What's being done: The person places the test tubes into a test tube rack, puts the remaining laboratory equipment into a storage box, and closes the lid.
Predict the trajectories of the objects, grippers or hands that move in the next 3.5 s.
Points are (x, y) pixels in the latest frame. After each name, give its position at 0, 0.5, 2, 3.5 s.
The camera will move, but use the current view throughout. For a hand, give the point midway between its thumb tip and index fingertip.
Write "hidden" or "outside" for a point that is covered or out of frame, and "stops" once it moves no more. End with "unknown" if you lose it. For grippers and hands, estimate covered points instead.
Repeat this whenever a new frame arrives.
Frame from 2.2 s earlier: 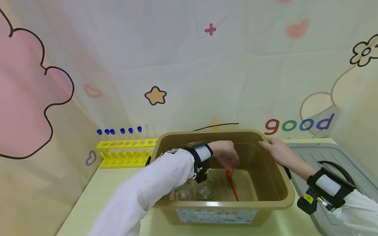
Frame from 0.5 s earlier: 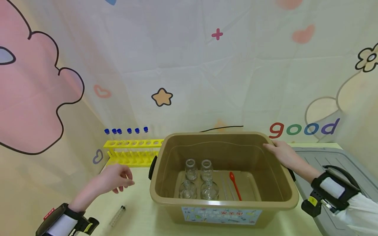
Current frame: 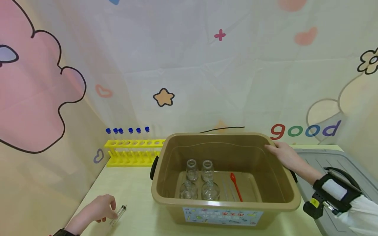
clear plastic syringe: (117, 218) (117, 217) (121, 170) (223, 147)
left hand: (123, 207) (124, 209) (131, 165) (224, 143)

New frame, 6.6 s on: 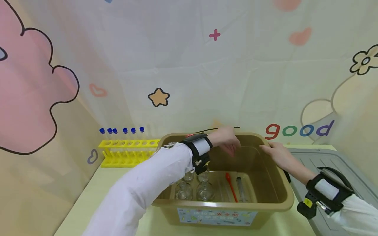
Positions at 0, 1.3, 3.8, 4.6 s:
gray box lid with black handle: (335, 186) (335, 186) hidden (243, 155)

